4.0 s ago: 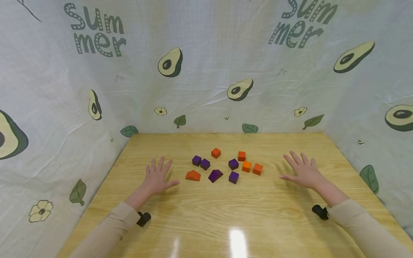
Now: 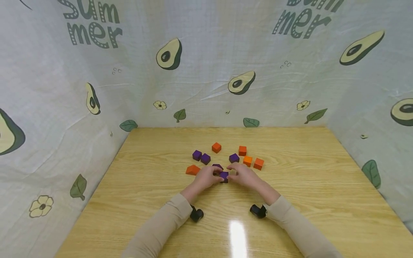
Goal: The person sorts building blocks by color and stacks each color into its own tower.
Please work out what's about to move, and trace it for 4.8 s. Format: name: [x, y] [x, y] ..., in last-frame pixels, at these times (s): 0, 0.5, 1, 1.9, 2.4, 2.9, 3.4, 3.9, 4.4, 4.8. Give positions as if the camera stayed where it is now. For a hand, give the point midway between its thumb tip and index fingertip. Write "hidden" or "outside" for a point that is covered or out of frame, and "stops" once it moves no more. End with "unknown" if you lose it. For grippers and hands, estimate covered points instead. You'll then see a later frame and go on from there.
purple cube: [234, 158] [233, 159] [233, 160] [233, 175] stops
left hand: [225, 177] [225, 177] [225, 177] [225, 177] [225, 177] [225, 177] [225, 177] [225, 177] [223, 172] [208, 157]
right hand: [229, 174] [236, 159] [235, 160] [235, 177] stops

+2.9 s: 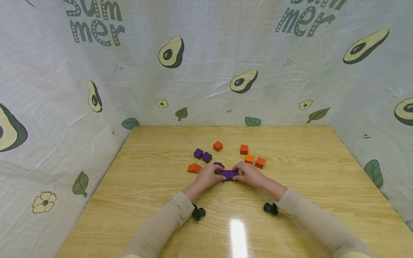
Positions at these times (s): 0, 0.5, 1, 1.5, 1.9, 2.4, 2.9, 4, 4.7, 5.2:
left hand: [227, 176] [227, 176] [227, 176] [224, 170] [209, 155] [201, 150] [200, 153] [199, 155] [204, 154] [209, 157]

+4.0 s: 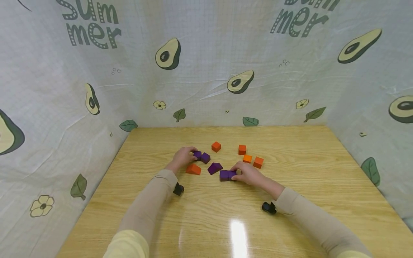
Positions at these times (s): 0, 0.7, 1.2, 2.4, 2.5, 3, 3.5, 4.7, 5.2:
purple cube: [205, 158] [205, 158] [206, 158] [210, 156] [211, 157] [218, 164] [222, 169] [227, 169] [232, 170]
left hand: [198, 156] [202, 155] [207, 158] [211, 158] [212, 159] [219, 166] [225, 171] [229, 172] [233, 172]

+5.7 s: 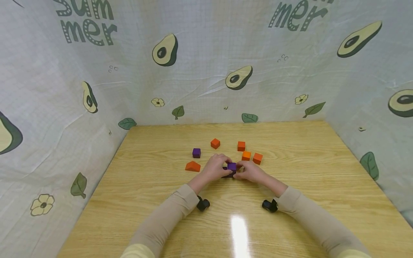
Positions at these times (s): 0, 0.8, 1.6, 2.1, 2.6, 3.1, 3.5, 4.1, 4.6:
purple cube: [196, 153] [196, 153] [196, 153] [196, 153] [196, 152] [195, 153] [194, 153] [198, 150] [207, 154]
left hand: [233, 169] [234, 169] [224, 161] [199, 146] [197, 153] [196, 154] [195, 154] [199, 153] [209, 156]

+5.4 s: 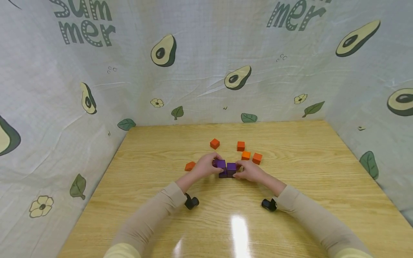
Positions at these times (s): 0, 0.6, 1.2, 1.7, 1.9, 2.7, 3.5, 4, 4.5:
left hand: [224, 167] [226, 169] [226, 170] [224, 170] [223, 171] [224, 171] [215, 164] [214, 165] [217, 157]

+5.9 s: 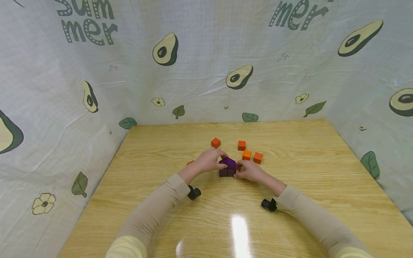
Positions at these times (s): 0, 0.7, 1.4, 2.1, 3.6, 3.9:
orange cube: [258, 158] [258, 158] [258, 158] [258, 158] [250, 171] [241, 179]
left hand: [229, 164] [229, 164] [215, 162] [208, 173] [209, 176] [210, 179]
right hand: [236, 173] [236, 174] [253, 161] [262, 157] [254, 173] [245, 181]

